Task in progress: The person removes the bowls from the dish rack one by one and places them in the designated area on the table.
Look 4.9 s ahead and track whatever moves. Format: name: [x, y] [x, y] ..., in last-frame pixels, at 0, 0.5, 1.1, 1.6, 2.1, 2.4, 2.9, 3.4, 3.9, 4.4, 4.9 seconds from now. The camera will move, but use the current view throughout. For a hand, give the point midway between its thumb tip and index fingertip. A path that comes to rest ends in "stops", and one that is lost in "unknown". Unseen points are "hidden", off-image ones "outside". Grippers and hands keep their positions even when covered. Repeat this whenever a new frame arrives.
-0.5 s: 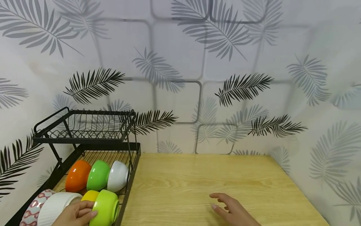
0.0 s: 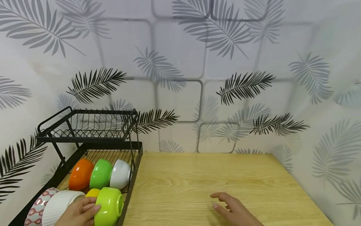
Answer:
lime green bowl: [109, 207] [108, 207] [107, 205] [111, 199] [116, 193] [130, 193] [149, 195] [167, 196] [178, 199] [186, 199] [190, 201]
left hand: [109, 197] [107, 194] [105, 191] unknown
right hand: [210, 193] [210, 189] [209, 191] [207, 191] [206, 192] [206, 192] [204, 193] [204, 192] [201, 194] [197, 200] [199, 209]

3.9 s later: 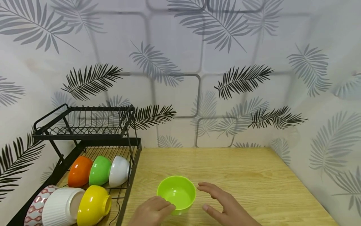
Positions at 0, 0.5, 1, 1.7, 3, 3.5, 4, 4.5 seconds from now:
lime green bowl: [177, 194] [184, 194] [189, 196] [189, 196] [179, 185] [173, 178] stops
left hand: [181, 209] [188, 210] [191, 210] [188, 205] [130, 187] [112, 189] [104, 190] [101, 189]
right hand: [199, 189] [195, 195] [198, 203] [198, 204] [186, 192] [179, 184] stops

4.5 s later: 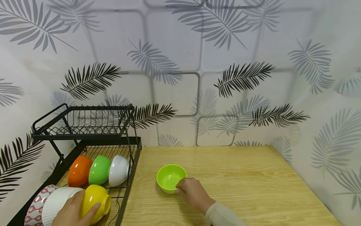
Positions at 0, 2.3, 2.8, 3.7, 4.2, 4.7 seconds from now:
yellow bowl: [95, 203] hidden hidden [100, 197] [110, 199] [128, 202]
right hand: [177, 184] [189, 187] [192, 187] stops

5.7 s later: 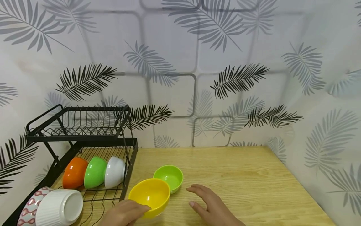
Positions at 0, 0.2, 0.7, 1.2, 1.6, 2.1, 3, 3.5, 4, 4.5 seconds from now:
yellow bowl: [149, 198] [152, 197] [163, 199] [172, 198] [176, 198] [177, 198] [176, 187] [175, 178] [173, 175] [171, 174]
left hand: [155, 210] [159, 211] [168, 212] [177, 211] [180, 211] [180, 211] [174, 197] [148, 192] [120, 185] [104, 177]
right hand: [187, 188] [186, 188] [183, 191] [184, 195] [186, 201] [188, 203] [186, 193] [183, 185] [180, 182] [177, 180]

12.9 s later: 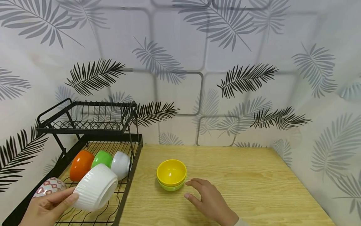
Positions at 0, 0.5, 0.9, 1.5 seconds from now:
white ribbed bowl: [95, 188] [111, 194] [121, 193] [137, 192]
left hand: [89, 185] [102, 190] unknown

